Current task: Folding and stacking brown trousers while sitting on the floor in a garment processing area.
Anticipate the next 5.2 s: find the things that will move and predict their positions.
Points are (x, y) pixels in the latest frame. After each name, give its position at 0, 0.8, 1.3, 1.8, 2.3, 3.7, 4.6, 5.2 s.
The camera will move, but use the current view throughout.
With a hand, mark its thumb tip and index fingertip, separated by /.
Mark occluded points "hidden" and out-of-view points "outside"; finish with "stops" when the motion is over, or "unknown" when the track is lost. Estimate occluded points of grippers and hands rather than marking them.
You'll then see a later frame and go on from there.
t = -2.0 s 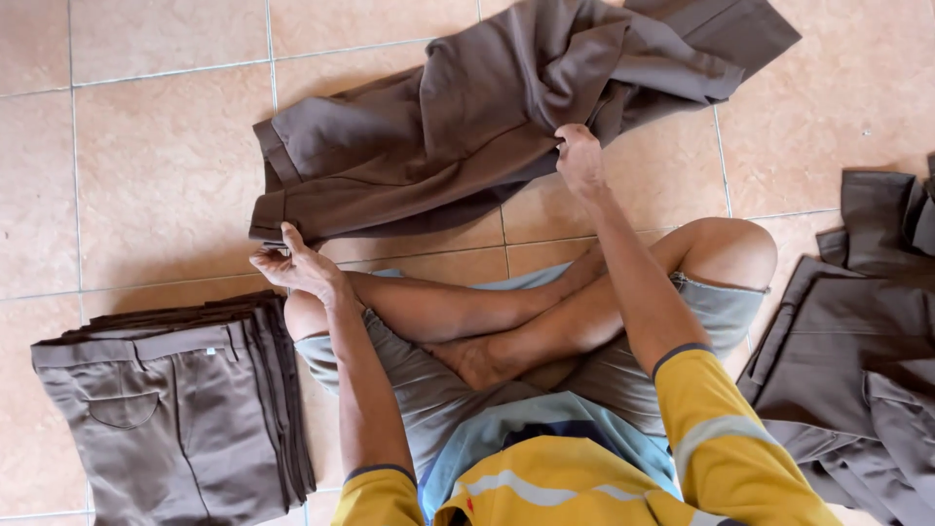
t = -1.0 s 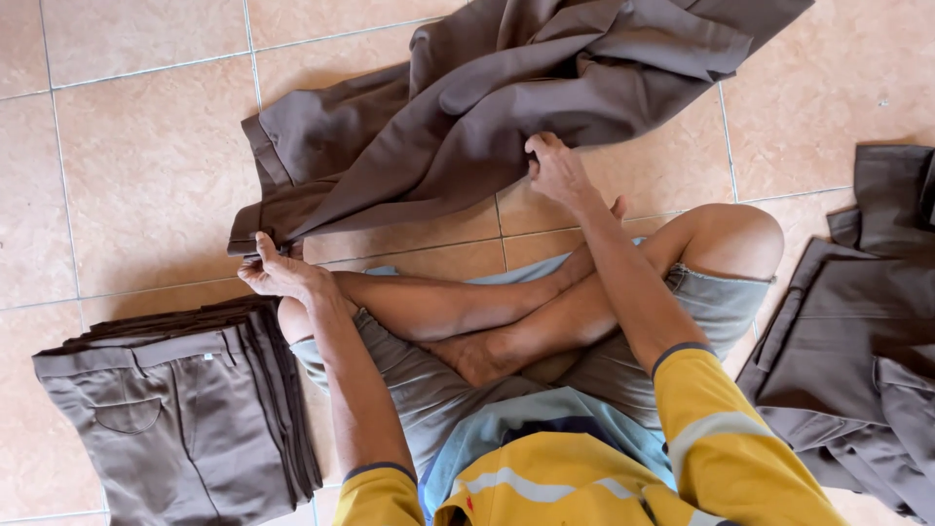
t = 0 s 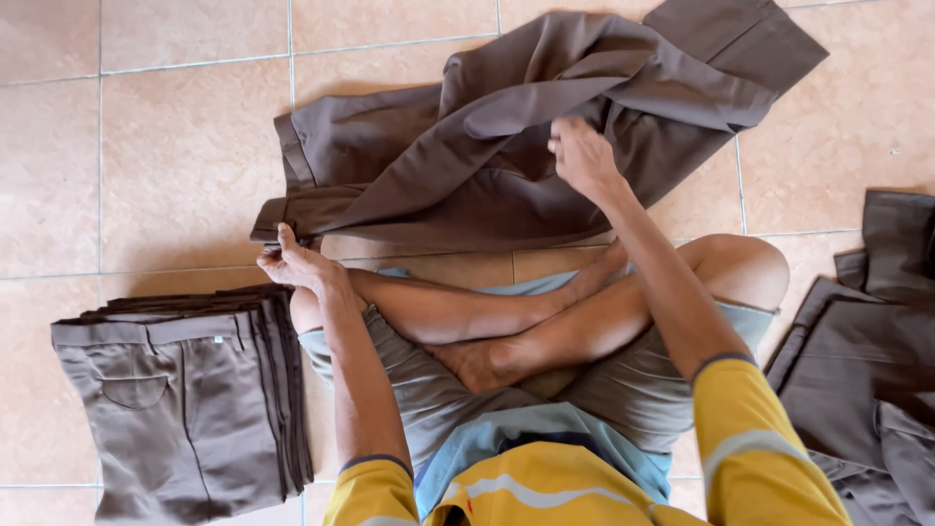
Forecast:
brown trousers: (504, 139) (503, 153) (510, 152) (514, 142) (504, 137) (444, 163) (436, 174) (438, 165)
left hand: (276, 231)/(276, 246) (268, 232)/(263, 243) (264, 234)/(260, 246) (286, 226)/(259, 237) (541, 198)/(535, 172) (303, 224)/(302, 229) stops
right hand: (558, 146)/(561, 139) (591, 237)/(578, 223) (597, 228)/(595, 224) (598, 187)/(602, 187) (581, 170)/(582, 172) (614, 142)/(601, 128) (558, 240)/(557, 226) (574, 188)/(570, 182)

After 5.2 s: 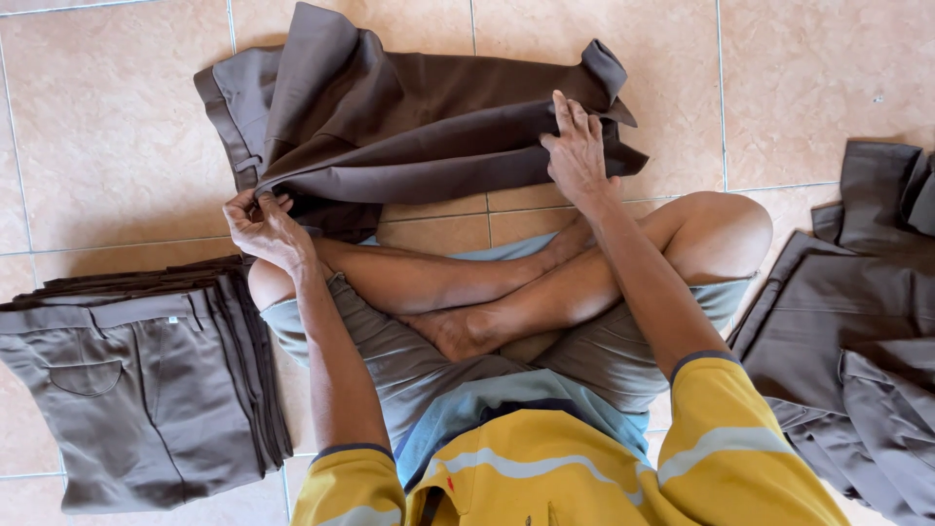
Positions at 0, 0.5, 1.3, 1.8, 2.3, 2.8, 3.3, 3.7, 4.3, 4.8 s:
brown trousers: (409, 124) (410, 114) (363, 17) (393, 96) (396, 96) (390, 100) stops
left hand: (261, 198)/(262, 201) (260, 196)/(260, 198) (192, 53)/(180, 32) (304, 175)/(307, 162) (378, 185)/(373, 153) (383, 184)/(385, 182) (388, 202)/(389, 193) (399, 185)/(400, 184) (403, 195)/(406, 190) (418, 190)/(409, 155)
right hand: (555, 148)/(551, 142) (586, 119)/(581, 99) outside (557, 150)/(562, 133) (588, 123)/(603, 120) (599, 119)/(607, 122) (608, 121)/(615, 130) (609, 113)/(613, 121) (608, 121)/(615, 123) (581, 117)/(612, 82)

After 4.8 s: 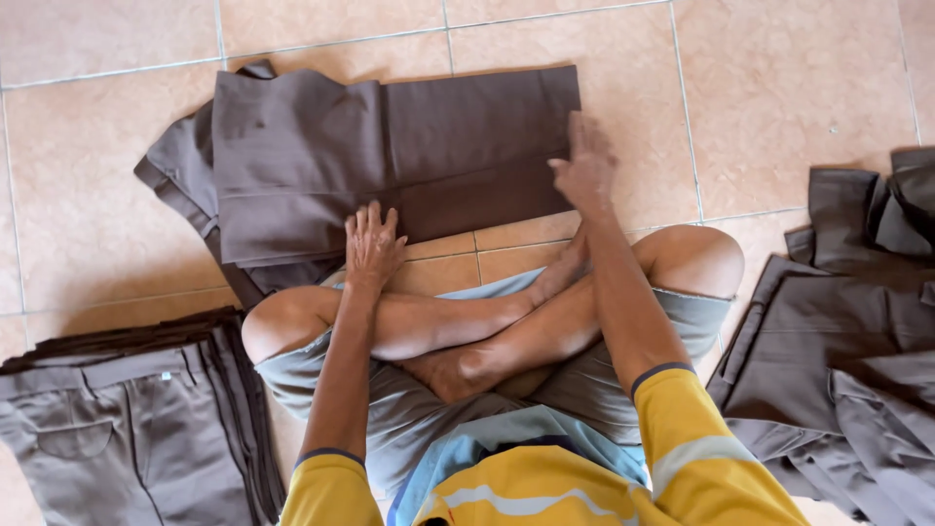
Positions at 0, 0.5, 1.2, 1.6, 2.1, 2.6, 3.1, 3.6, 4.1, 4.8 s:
brown trousers: (373, 161) (375, 155) (348, 169) (364, 170) (415, 153) (421, 152) (418, 149) (421, 151) (373, 157) (400, 166)
left hand: (403, 241)/(393, 208) (402, 238)/(384, 198) (429, 257)/(437, 227) (429, 253)/(440, 229) (439, 246)/(447, 224) (409, 233)/(411, 220) (411, 228)/(413, 230) (415, 242)/(418, 227) (424, 242)/(428, 214) (437, 243)/(435, 229)
right hand: (557, 164)/(584, 130) (576, 150)/(592, 149) (498, 147)/(504, 152) (557, 150)/(568, 148) (595, 148)/(627, 133) (603, 167)/(618, 139) (610, 162)/(618, 139) (611, 169)/(620, 147) (485, 153)/(468, 136) (606, 139)/(636, 127)

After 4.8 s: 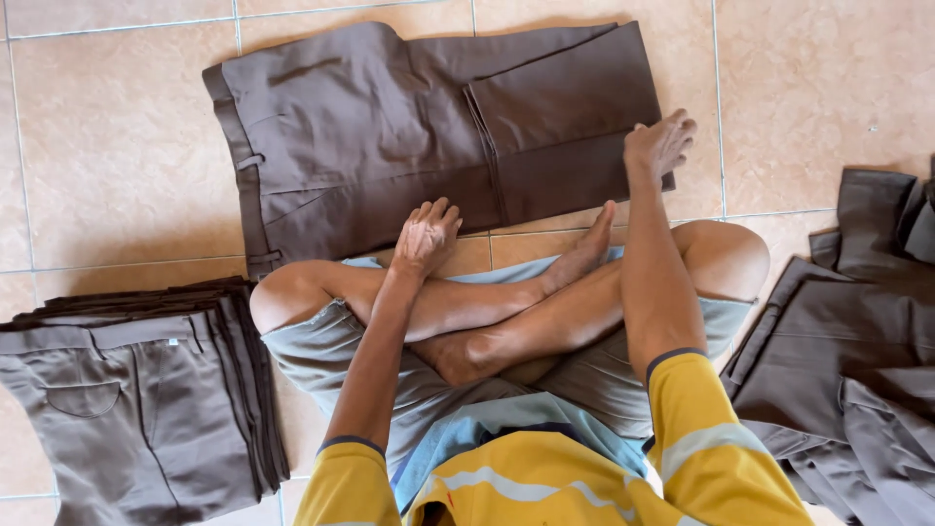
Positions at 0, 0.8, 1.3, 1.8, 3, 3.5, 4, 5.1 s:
brown trousers: (424, 139) (425, 140) (406, 143) (404, 144) (452, 157) (387, 156) (443, 143) (432, 152)
left hand: (457, 222)/(456, 207) (447, 197)/(443, 201) (422, 198)/(412, 203) (435, 198)/(417, 170) (492, 203)/(489, 192) (494, 224)/(483, 207) (471, 239)/(473, 237) (508, 219)/(444, 188)
right hand: (639, 124)/(672, 113) (494, 159)/(493, 146) (606, 129)/(626, 137) (608, 135)/(622, 140) (600, 49)/(613, 53) (457, 151)/(466, 152) (544, 155)/(559, 160) (544, 116)/(547, 104)

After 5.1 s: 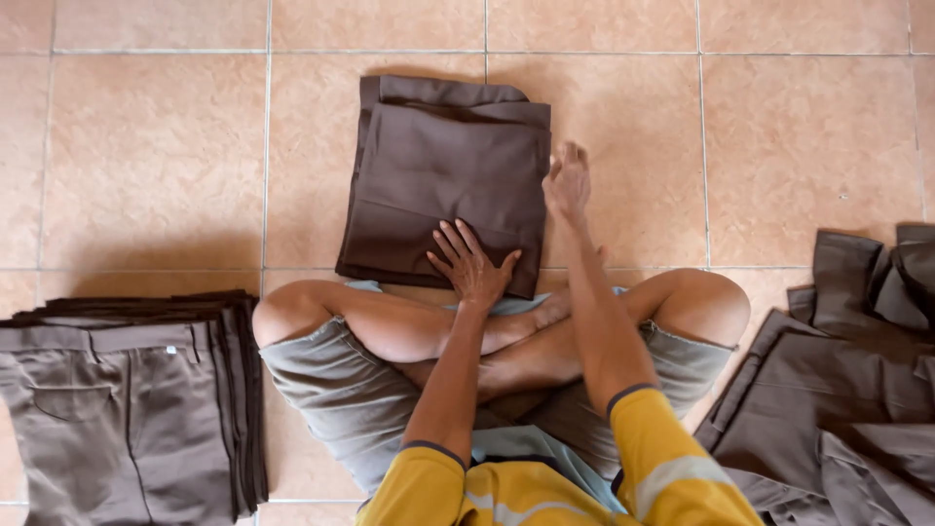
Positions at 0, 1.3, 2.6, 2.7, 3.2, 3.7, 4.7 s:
brown trousers: (449, 184) (448, 184) (457, 170) (456, 169) (439, 172) (413, 122) (465, 137)
left hand: (515, 252)/(458, 218) (522, 254)/(461, 221) (400, 180)/(352, 174) (397, 181)/(351, 175) (377, 159)/(367, 156) (527, 130)/(502, 152) (399, 215)/(390, 217)
right hand: (555, 159)/(558, 149) (547, 112)/(556, 113) (541, 216)/(562, 215) (541, 218)/(563, 216) (473, 197)/(498, 160) (499, 142)/(493, 149) (474, 232)/(494, 198)

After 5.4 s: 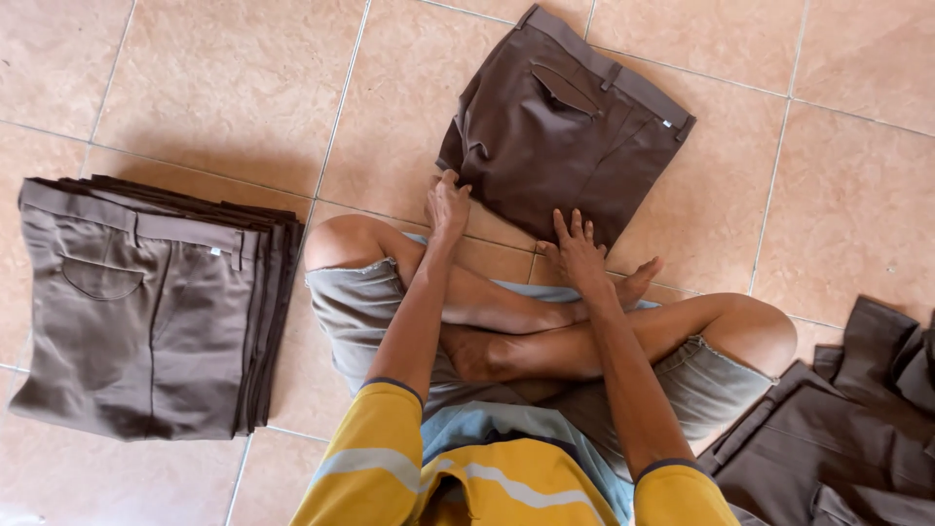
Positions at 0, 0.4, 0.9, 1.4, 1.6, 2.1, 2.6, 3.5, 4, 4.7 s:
brown trousers: (562, 134) (560, 131) (555, 133) (551, 129) (549, 125) (551, 121) (550, 122) (548, 121) (550, 122) (553, 128)
left hand: (470, 188)/(459, 179) (482, 201)/(478, 200) (482, 206)/(472, 197) (471, 198)/(463, 191) (465, 201)/(460, 193) (461, 196)/(455, 189) (458, 189)/(451, 188) (450, 183)/(444, 177) (460, 181)/(446, 163) (453, 198)/(433, 192)
right hand: (544, 243)/(560, 211) (564, 223)/(587, 202) (552, 236)/(584, 196) (553, 248)/(577, 199) (549, 248)/(575, 198) (558, 250)/(574, 192) (551, 247)/(575, 187) (558, 251)/(572, 184) (546, 251)/(573, 186) (557, 248)/(575, 194)

